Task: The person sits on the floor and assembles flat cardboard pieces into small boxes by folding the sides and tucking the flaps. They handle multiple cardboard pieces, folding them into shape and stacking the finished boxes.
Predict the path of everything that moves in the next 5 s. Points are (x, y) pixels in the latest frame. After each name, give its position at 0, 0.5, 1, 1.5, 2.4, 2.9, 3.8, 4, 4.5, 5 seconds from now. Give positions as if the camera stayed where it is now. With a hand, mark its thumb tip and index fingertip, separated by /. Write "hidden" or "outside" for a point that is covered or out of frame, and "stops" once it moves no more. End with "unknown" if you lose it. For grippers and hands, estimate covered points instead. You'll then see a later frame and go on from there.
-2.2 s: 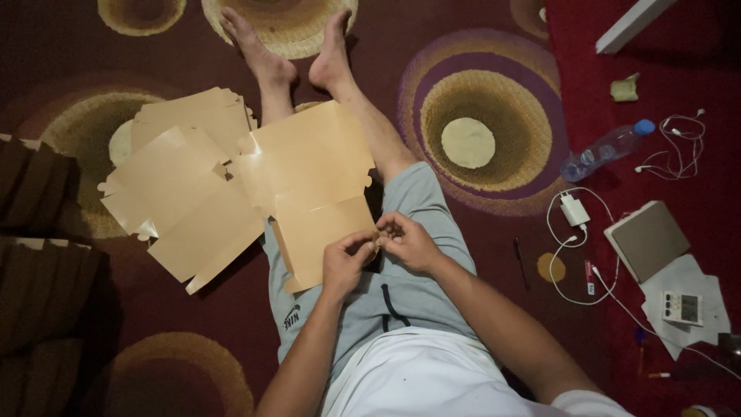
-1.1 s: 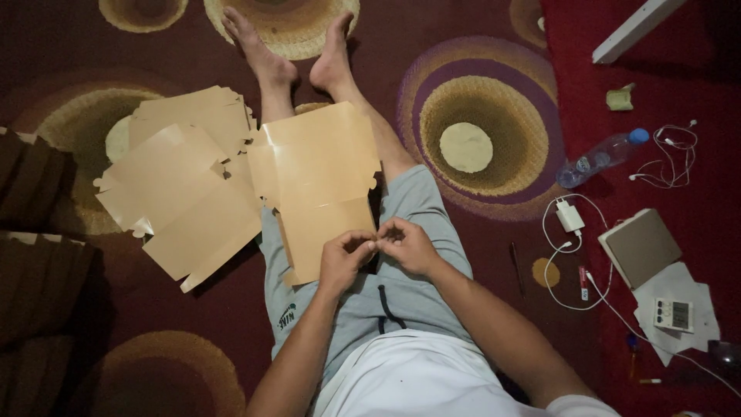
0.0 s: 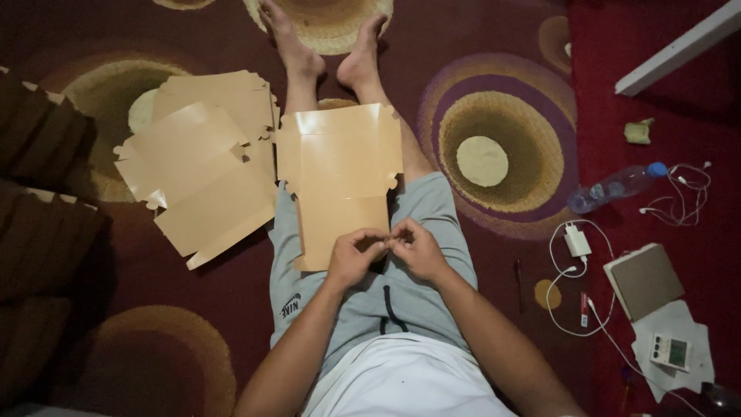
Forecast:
left hand: (388, 244)/(387, 233) (385, 243)/(382, 233) (390, 246)/(389, 232) (390, 243)/(387, 234) (391, 246)/(388, 234) (392, 245)/(386, 233) (385, 251)/(382, 232) (385, 251)/(381, 232) (379, 249)/(375, 232) (380, 251)/(372, 228)

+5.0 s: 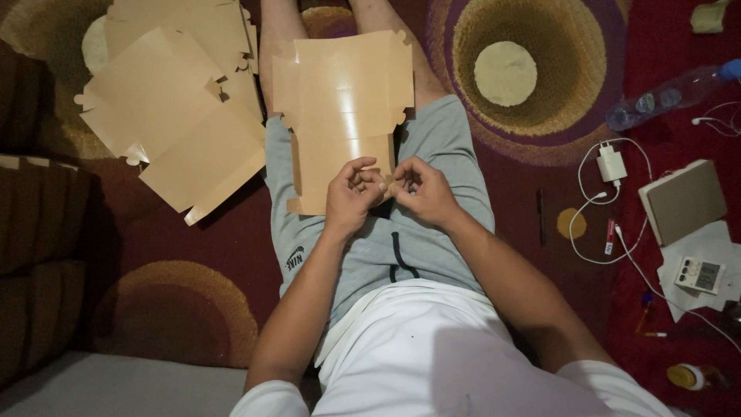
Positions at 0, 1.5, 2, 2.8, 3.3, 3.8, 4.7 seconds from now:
brown cardboard box blank: (344, 118) (345, 116) (346, 111) (350, 108) (333, 107) stops
left hand: (384, 185)/(373, 160) (378, 178)/(360, 159) (386, 187)/(375, 153) (383, 192)/(377, 151) (392, 188)/(388, 169) (394, 191)/(389, 175) (387, 193)/(388, 176)
right hand: (391, 189)/(394, 175) (383, 190)/(386, 183) (386, 194)/(394, 188) (388, 186)/(395, 160) stops

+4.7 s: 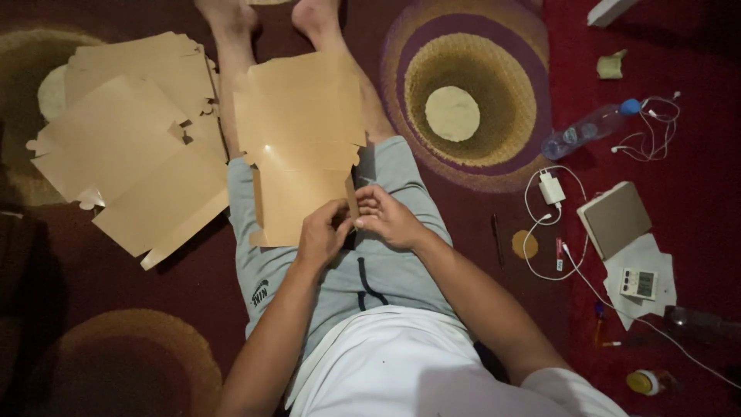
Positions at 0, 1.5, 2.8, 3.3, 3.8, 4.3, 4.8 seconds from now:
brown cardboard box blank: (301, 146) (319, 147) (350, 119) (344, 146) (349, 151) (279, 82) outside
left hand: (353, 220)/(353, 204) (350, 216)/(355, 214) (325, 198)/(293, 177) (354, 216)/(341, 197) (361, 222)/(373, 204) (252, 153)/(241, 117) (107, 144)/outside
right hand: (355, 221)/(355, 191) (367, 201)/(370, 166) (409, 176)/(419, 152) (401, 210)/(435, 173) unknown

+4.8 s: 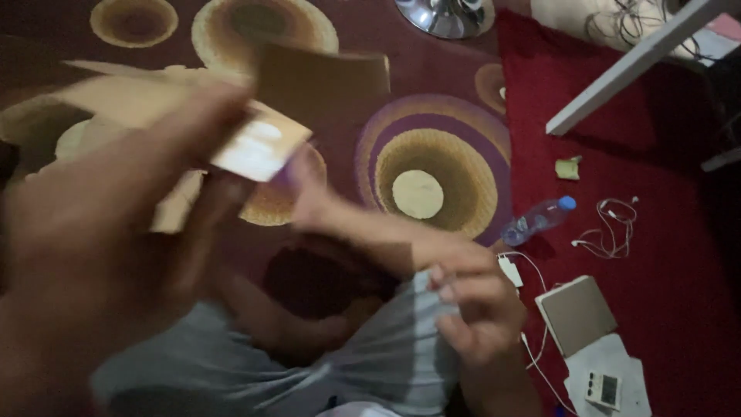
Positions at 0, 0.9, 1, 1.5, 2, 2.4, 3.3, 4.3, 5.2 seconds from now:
brown cardboard box blank: (237, 104) (316, 145) (318, 146) (297, 168) (297, 157) (283, 198) (287, 202) (289, 209) (299, 220)
left hand: (244, 180)/(251, 108) (361, 191)/(354, 174) (353, 187)/(350, 177) (347, 196)/(340, 210) (339, 188)/(340, 185) (350, 173)/(349, 167) (345, 187)/(344, 183) (340, 197)/(340, 194) (337, 204)/(337, 208)
right hand: (325, 207)/(358, 164) (359, 166)/(357, 151) (357, 172)/(358, 154) (342, 219)/(347, 185) (351, 197)/(358, 194) (369, 199)/(372, 196) (351, 194)/(354, 192) (346, 193)/(345, 189) (339, 200)/(341, 186)

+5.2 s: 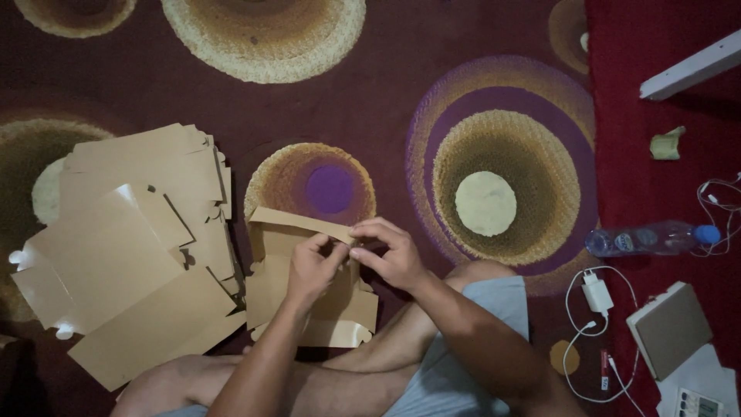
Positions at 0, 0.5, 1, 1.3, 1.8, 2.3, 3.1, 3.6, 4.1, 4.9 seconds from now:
brown cardboard box blank: (303, 278) (310, 266) (347, 184) (370, 129) (323, 145) (330, 156) (338, 172) (290, 206) (294, 203) (360, 224)
left hand: (347, 244)/(347, 251) (367, 259)/(370, 236) (372, 252)/(370, 237) (359, 243)/(357, 229) (340, 230)/(338, 211) (296, 218)/(295, 204) (328, 225)/(270, 202) (333, 232)/(323, 218) (334, 229)/(327, 218) (365, 256)/(367, 231)
right hand: (349, 251)/(351, 232) (363, 238)/(366, 225) (456, 192)/(462, 188) (448, 196)/(466, 180) (381, 242)/(391, 204) (420, 224)/(408, 175) (392, 227)/(394, 187) (340, 274)/(336, 236) (346, 264)/(350, 227) (378, 244)/(369, 224)

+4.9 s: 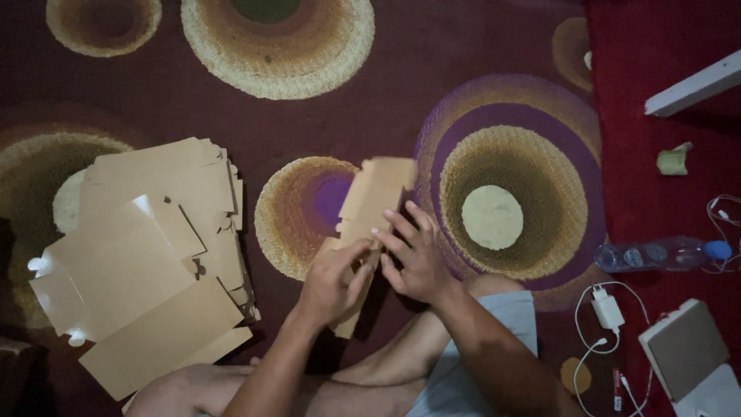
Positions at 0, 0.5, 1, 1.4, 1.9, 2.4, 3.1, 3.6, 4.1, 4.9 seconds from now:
brown cardboard box blank: (365, 232) (382, 225) (374, 194) (349, 232) (349, 239) (349, 237) (357, 232) (354, 232) (355, 232) (360, 235)
left hand: (369, 263)/(372, 238) (334, 260)/(324, 242) (358, 257)/(355, 241) (357, 255)/(354, 232) (366, 262)/(349, 242) (353, 254)/(340, 234) (359, 264)/(368, 255) (364, 267)/(369, 256) (364, 266)/(371, 255) (367, 264)/(372, 246)
right hand: (382, 252)/(374, 232) (425, 226)/(423, 225) (385, 252)/(389, 237) (372, 265)/(363, 249) (367, 277)/(350, 255) (363, 270)/(359, 257) (371, 253)/(367, 252) (369, 254)/(364, 250) (371, 253)/(367, 239) (367, 251)/(358, 243)

